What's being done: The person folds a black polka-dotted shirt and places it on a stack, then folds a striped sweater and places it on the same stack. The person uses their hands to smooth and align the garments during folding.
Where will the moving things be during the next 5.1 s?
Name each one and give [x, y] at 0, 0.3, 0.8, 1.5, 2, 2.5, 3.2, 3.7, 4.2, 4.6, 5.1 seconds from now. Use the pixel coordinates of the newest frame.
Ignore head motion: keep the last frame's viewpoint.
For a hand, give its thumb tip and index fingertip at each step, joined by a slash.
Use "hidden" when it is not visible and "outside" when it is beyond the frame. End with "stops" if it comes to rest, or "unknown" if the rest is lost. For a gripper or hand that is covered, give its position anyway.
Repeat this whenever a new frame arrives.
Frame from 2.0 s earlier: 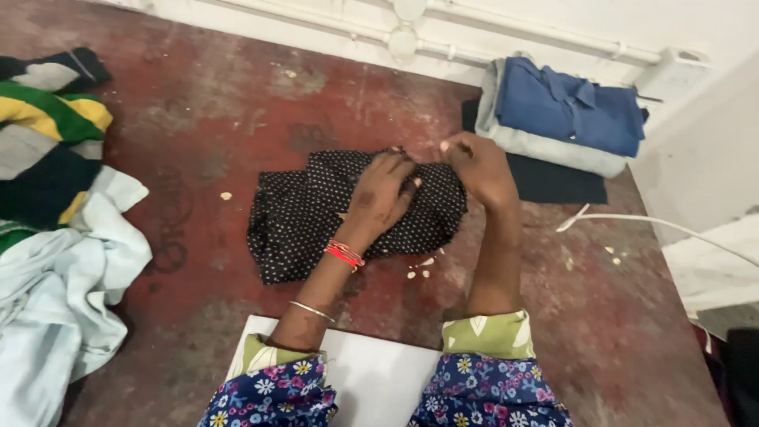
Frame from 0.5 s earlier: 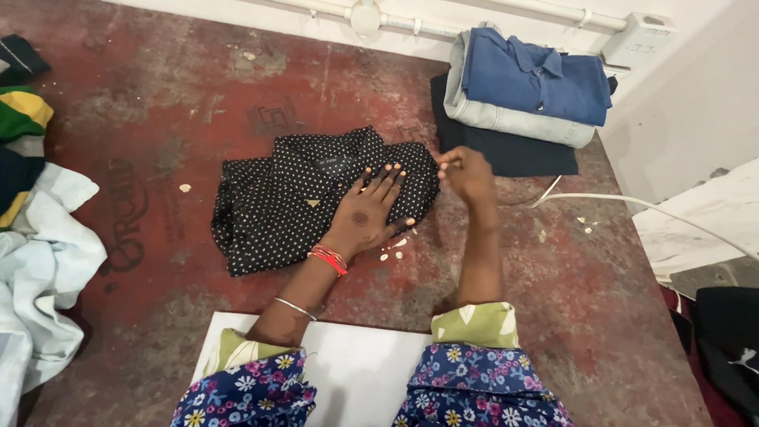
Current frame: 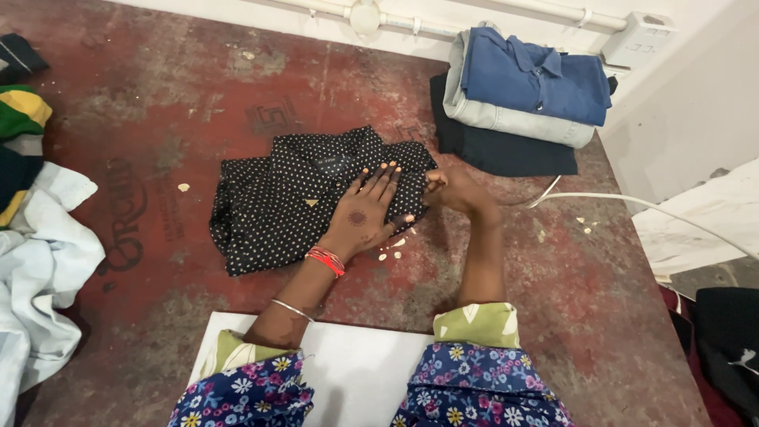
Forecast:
black polka-dot shirt: [323, 199] [325, 198] [333, 195] [332, 196] [331, 195] [337, 198] [341, 200] [341, 200] [341, 199] [341, 197] [328, 193]
left hand: [410, 219]/[394, 171] [404, 208]/[384, 162] [408, 219]/[390, 163] [397, 204]/[386, 171] [370, 196]/[374, 170] [239, 184]/[230, 187] [248, 183]/[233, 186] [224, 199]/[220, 195] [234, 181]/[231, 193] [230, 189]/[233, 191] [239, 191]/[226, 192]
right hand: [423, 198]/[422, 196] [425, 183]/[424, 177] [443, 190]/[442, 192] [426, 188]/[438, 169] [437, 173]/[450, 168] [290, 194]/[291, 183] [263, 211]/[252, 197] [271, 206]/[262, 194] [269, 199]/[259, 189] [254, 201]/[255, 184] [304, 169]/[297, 165]

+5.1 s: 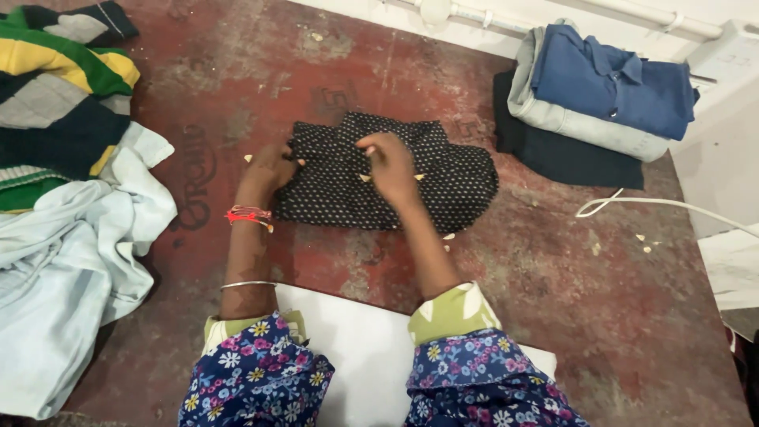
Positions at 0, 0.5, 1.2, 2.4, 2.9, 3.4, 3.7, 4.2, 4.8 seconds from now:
black polka-dot shirt: [385, 176] [351, 169] [343, 167] [344, 167] [344, 166] [344, 165] [343, 166] [344, 163] [348, 167]
left hand: [304, 163]/[292, 163] [294, 133]/[279, 113] [405, 188]/[402, 165] [401, 199]/[408, 191] [393, 196]/[400, 191] [400, 199]/[408, 193] [401, 155]/[406, 135] [375, 152]/[371, 128] [371, 152]/[357, 129]
right hand: [370, 147]/[364, 142] [468, 183]/[465, 183] [430, 176]/[426, 165] [435, 157]/[430, 150] [438, 181]/[434, 136] [421, 181]/[426, 132] [436, 173]/[431, 122] [440, 170]/[459, 104] [464, 177]/[473, 120]

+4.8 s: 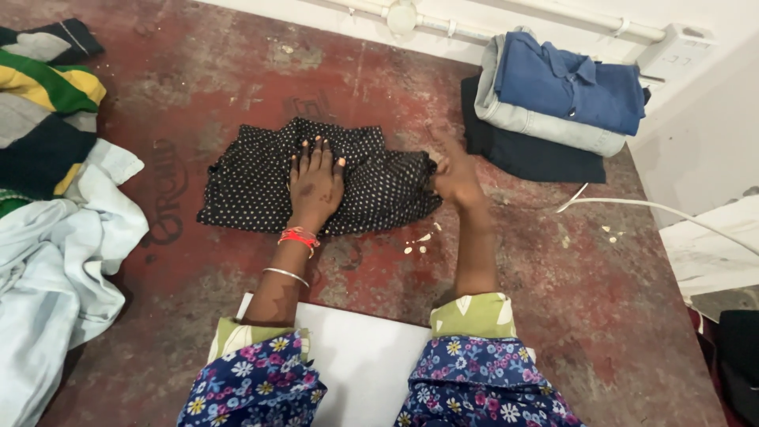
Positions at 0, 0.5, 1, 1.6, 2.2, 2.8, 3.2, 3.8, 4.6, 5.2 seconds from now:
left hand: [339, 164]/[325, 143] [271, 150]/[241, 128] [250, 163]/[228, 137] [353, 151]/[350, 134] [357, 151]/[346, 127] [358, 168]/[344, 138] [370, 181]/[357, 143] [366, 194]/[369, 174] [317, 157]/[284, 131] [321, 168]/[279, 144]
right hand: [432, 184]/[437, 130] [423, 186]/[424, 137] [440, 172]/[454, 139] [412, 179]/[417, 159] [414, 186]/[426, 178] [410, 188]/[429, 197] [439, 147]/[438, 153] [388, 169]/[400, 147] [369, 165]/[386, 134] [371, 172]/[391, 147]

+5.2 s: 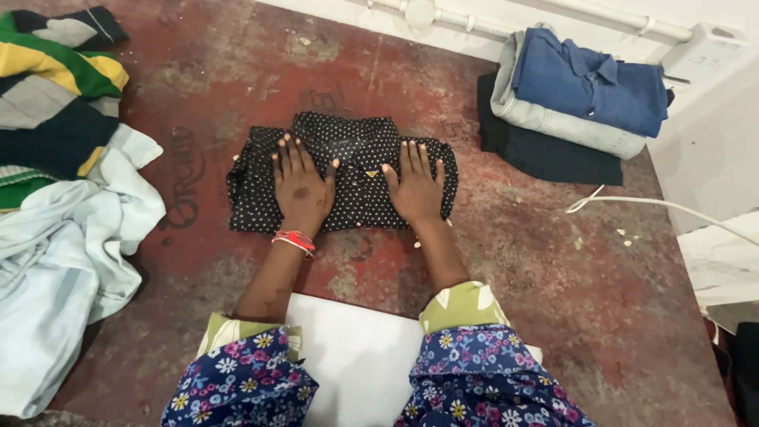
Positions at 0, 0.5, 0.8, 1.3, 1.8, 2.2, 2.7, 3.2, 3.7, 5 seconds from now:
black polka-dot shirt: [343, 177] [343, 177] [343, 177] [343, 177] [343, 177] [343, 177] [353, 178] [355, 178] [398, 152] [662, 70]
left hand: [335, 161]/[294, 134] [303, 153]/[265, 133] [296, 151]/[259, 131] [343, 167]/[308, 137] [316, 161]/[273, 137] [297, 164]/[247, 146] [290, 169]/[249, 157] [286, 163]/[266, 157] [319, 121]/[301, 106] [598, 21]/[602, 1]
right hand: [385, 166]/[406, 142] [388, 167]/[408, 143] [390, 164]/[408, 142] [358, 174]/[372, 142] [396, 163]/[416, 140] [407, 168]/[433, 150] [424, 171]/[461, 168] [425, 171]/[448, 161] [475, 146]/[500, 134] [724, 89]/[758, 95]

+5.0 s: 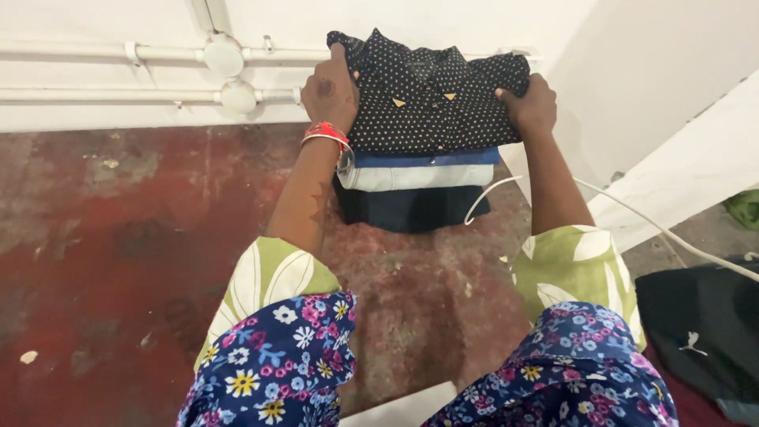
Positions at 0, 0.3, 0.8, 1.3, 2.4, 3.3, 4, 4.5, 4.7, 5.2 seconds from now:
black polka-dot shirt: [428, 104] [422, 105] [416, 111] [385, 123] stops
left hand: [347, 78]/[339, 60] [344, 83]/[335, 60] [342, 95]/[323, 85] [395, 91]/[362, 56] [387, 121]/[355, 95] [370, 149]/[342, 118] [266, 267]/[237, 230] [198, 302]/[175, 267] [171, 319]/[149, 281] outside
right hand: [496, 94]/[525, 89] [490, 98]/[517, 93] [481, 109]/[507, 105] [431, 83]/[449, 57] [409, 104]/[426, 82] [433, 122]/[454, 102] [330, 156]/[340, 124] [199, 289]/[210, 253] [170, 300]/[181, 264] outside

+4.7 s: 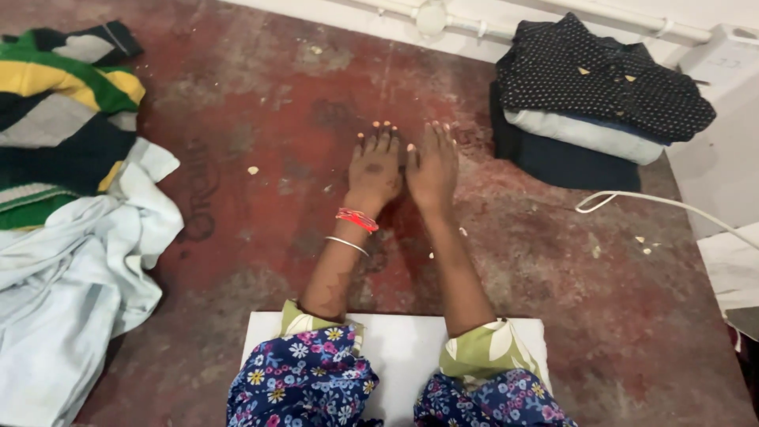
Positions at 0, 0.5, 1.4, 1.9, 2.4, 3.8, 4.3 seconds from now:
green, yellow, navy and grey striped sweater: [63, 125] [63, 125] [35, 129] [41, 133] [149, 123] [286, 128] [304, 123]
left hand: [396, 165]/[392, 132] [276, 146]/[245, 113] [114, 174]/[55, 151] [97, 140]/[59, 154] [333, 132]/[341, 106] [281, 129]/[286, 100] [312, 155]/[314, 119]
right hand: [413, 147]/[430, 125] [299, 171]/[313, 134] [242, 207]/[250, 162] [254, 201]/[264, 163] [294, 151]/[305, 133] [337, 150]/[347, 108] [419, 122]/[411, 106]

